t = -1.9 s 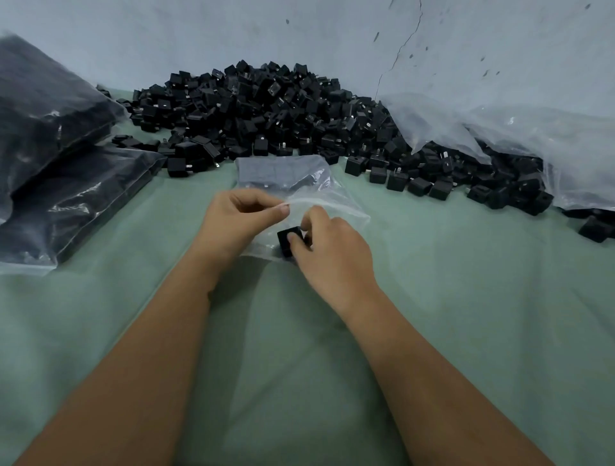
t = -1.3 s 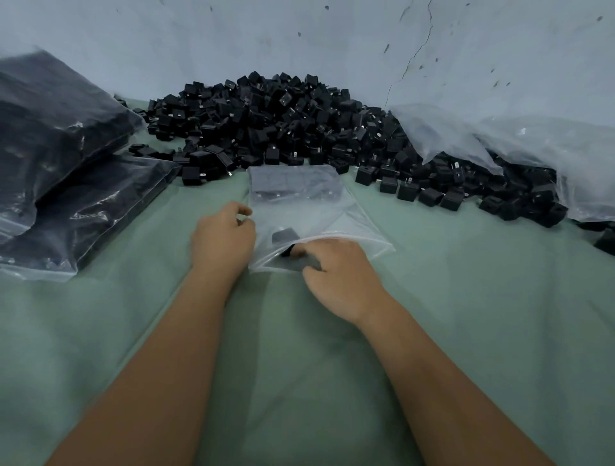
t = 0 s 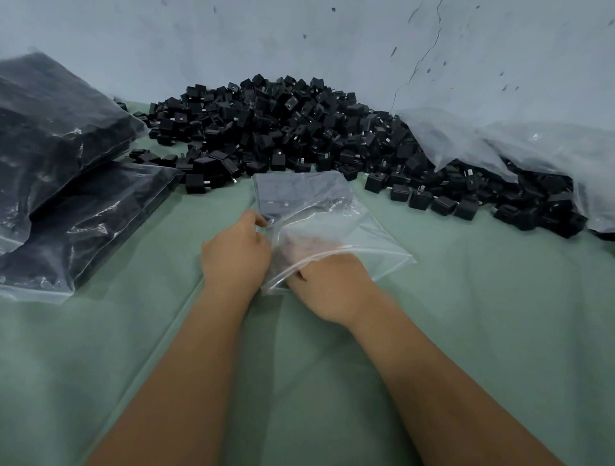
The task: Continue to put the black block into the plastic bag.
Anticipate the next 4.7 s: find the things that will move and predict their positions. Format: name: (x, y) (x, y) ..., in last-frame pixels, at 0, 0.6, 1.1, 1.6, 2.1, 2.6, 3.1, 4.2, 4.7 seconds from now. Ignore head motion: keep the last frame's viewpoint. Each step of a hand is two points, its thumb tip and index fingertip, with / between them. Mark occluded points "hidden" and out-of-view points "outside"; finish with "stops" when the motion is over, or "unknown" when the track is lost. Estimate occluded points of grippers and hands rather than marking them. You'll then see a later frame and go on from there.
black plug block: (467, 208) (446, 211) (426, 212) (325, 256) (328, 253) (304, 232) (291, 227) (293, 232) (296, 221)
black plug block: (444, 205) (444, 205) (444, 205) (444, 205) (444, 205) (444, 205) (444, 205) (444, 205) (433, 216)
left hand: (253, 234)/(263, 222) (256, 229)/(270, 222) (282, 228)/(293, 224) (310, 246)/(311, 255) (244, 184)/(281, 206) (247, 198)/(255, 202) (258, 203)/(267, 191) (280, 216)/(292, 207) (284, 238)/(291, 219)
right hand: (284, 259)/(288, 265) (462, 202)/(488, 181) (421, 223)/(428, 204) (322, 265)/(327, 248) (323, 254)/(328, 257) (319, 259)/(309, 253) (297, 233)/(287, 225) (281, 240)/(280, 235) (436, 196)/(422, 189)

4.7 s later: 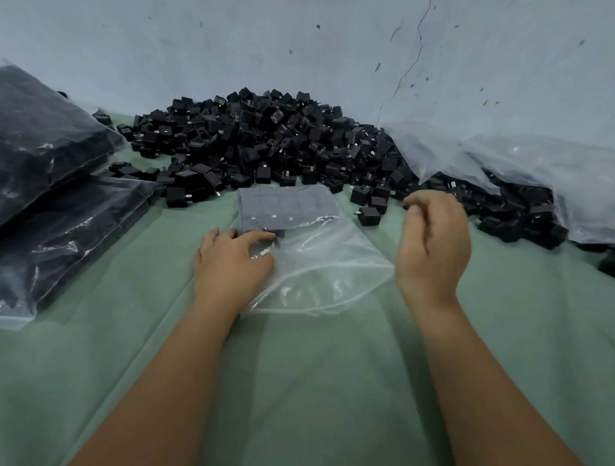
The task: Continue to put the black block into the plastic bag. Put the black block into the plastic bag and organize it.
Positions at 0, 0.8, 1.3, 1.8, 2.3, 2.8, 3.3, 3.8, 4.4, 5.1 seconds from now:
clear zip bag with rows of black blocks: (303, 248) (308, 249) (303, 237) (301, 230) (304, 244) (304, 245) (305, 245) (304, 246) stops
black plug block: (416, 235) (407, 242) (284, 248) (311, 262) (320, 270) (321, 258) (307, 243) (296, 240) (298, 232) (298, 232)
black plug block: (369, 215) (369, 215) (369, 215) (369, 215) (369, 215) (369, 215) (369, 215) (369, 215) (369, 215) (400, 224)
left hand: (266, 253)/(274, 233) (329, 282)/(321, 233) (311, 274)/(309, 272) (304, 234)/(300, 236) (212, 205)/(246, 214) (225, 211)/(250, 218) (225, 215)/(244, 215) (262, 218)/(280, 218) (302, 259)/(309, 253) (327, 267)/(328, 251)
right hand: (417, 210)/(403, 203) (399, 241)/(399, 225) (273, 249)/(284, 223) (300, 259)/(310, 248) (314, 264)/(324, 274) (321, 256)/(329, 274) (308, 274)/(298, 263) (304, 255)/(298, 251) (375, 205)/(376, 178) (397, 222)/(406, 221)

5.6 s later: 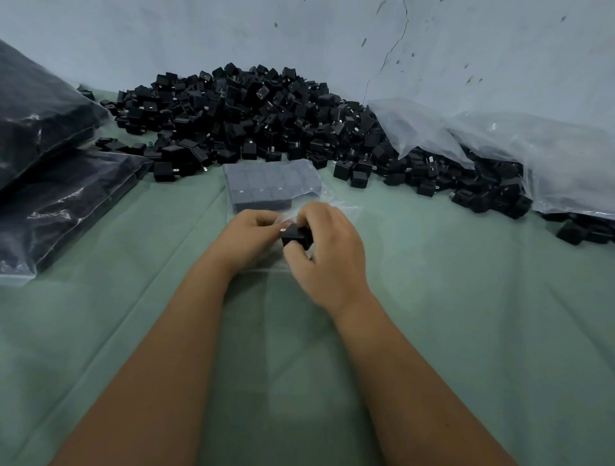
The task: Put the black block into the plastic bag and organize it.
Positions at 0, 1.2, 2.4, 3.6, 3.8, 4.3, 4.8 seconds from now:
black plug block: (296, 236) (303, 225) (302, 223) (293, 198) (294, 200) (292, 202) (289, 204)
left hand: (293, 222)/(301, 233) (290, 197)/(302, 207) (225, 186)/(241, 176) (227, 222)/(219, 195) (227, 221)/(217, 193) (271, 206)/(289, 188) (263, 237)/(283, 242)
right hand: (294, 238)/(302, 229) (297, 238)/(299, 232) (284, 251)/(287, 245) (294, 221)/(298, 226) (288, 220)/(292, 220) (285, 222)/(286, 224) (365, 194)/(349, 197)

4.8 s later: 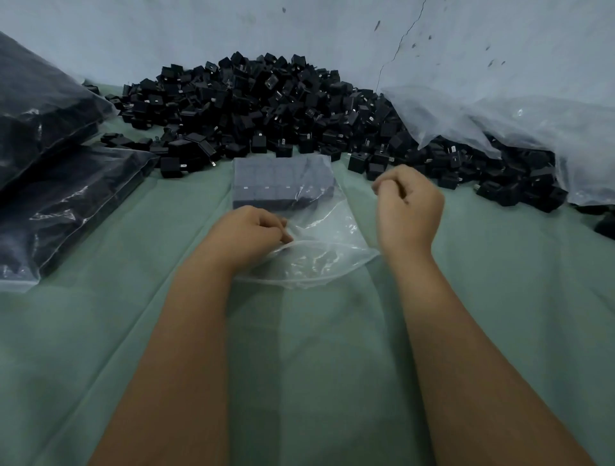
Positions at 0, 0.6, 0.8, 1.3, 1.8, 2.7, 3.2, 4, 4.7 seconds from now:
clear zip bag with rows of black blocks: (293, 219) (292, 223) (282, 227) (280, 225) stops
black plug block: hidden hidden hidden hidden hidden (376, 210) (324, 252) (319, 248) (333, 220)
handful of black plug blocks: hidden hidden hidden (294, 136) (398, 172) (424, 184) stops
left hand: (277, 236)/(298, 241) (303, 224)/(296, 230) (343, 193)/(332, 171) (335, 202)/(329, 195) (336, 193)/(330, 169) (343, 280)/(337, 242) (304, 247)/(308, 242) (299, 239)/(296, 238) (315, 247)/(311, 249)
right hand: (388, 188)/(370, 192) (364, 210)/(350, 209) (372, 191)/(360, 180) (276, 153)/(270, 119) (372, 184)/(373, 164) (366, 225)/(385, 207) (321, 262)/(329, 243) (323, 254)/(334, 248) (328, 221)/(351, 225)

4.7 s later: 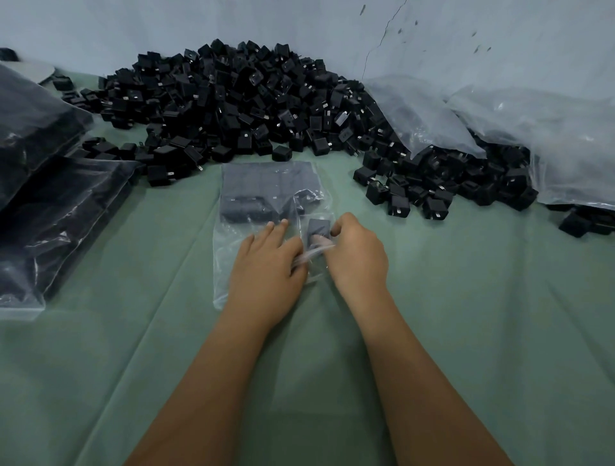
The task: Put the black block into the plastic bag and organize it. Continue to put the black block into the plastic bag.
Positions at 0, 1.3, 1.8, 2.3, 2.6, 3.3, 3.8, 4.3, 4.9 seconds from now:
clear zip bag with rows of black blocks: (272, 227) (275, 224) (274, 224) (273, 223) (274, 223) (277, 223) (275, 224) (274, 224) (284, 230)
black plug block: (319, 231) (318, 208) (317, 207) (313, 201) (314, 209) (318, 207) (314, 202) (311, 201) (324, 199)
left hand: (302, 258)/(299, 259) (305, 258)/(297, 265) (305, 259)/(296, 267) (305, 256)/(298, 259) (303, 263)/(297, 263) (306, 264)/(294, 265) (308, 272)/(302, 273) (318, 271)/(300, 274) (269, 247)/(261, 217)
right hand: (315, 230)/(336, 234) (333, 213)/(335, 223) (325, 215)/(326, 197) (335, 213)/(327, 188) (335, 229)/(316, 214) (347, 226)/(329, 189) (324, 215)/(314, 211) (317, 221)/(313, 200) (341, 227)/(327, 223)

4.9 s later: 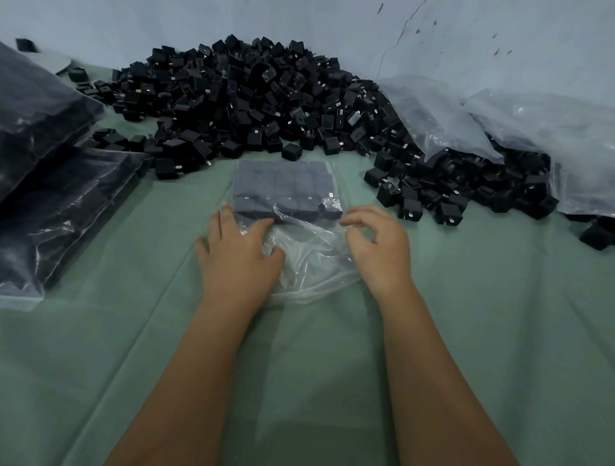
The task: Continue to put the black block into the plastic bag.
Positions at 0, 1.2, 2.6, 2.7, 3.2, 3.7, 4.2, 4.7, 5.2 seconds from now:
clear zip bag with rows of black blocks: (291, 229) (307, 208) stops
black plug block: (388, 195) (385, 194) (297, 253) (293, 256) (267, 224) (262, 213) (262, 213) (262, 213) hidden
black plug block: (411, 209) (411, 209) (411, 209) (411, 209) (411, 209) (411, 209) (384, 213) (294, 242) (302, 251)
left hand: (275, 245)/(268, 215) (289, 228)/(288, 204) (246, 208)/(262, 202) (226, 214)/(236, 203) (246, 223)/(243, 203) (243, 228)/(244, 210) (295, 248)/(287, 215) (274, 222)/(287, 227) (272, 221)/(284, 213)
right hand: (350, 229)/(336, 223) (381, 200)/(385, 172) (289, 261)/(306, 255) (289, 264)/(299, 261) (264, 236)/(264, 225) (334, 228)/(336, 243) (376, 218)/(374, 196) (280, 254)/(298, 233) (319, 261)/(304, 257)

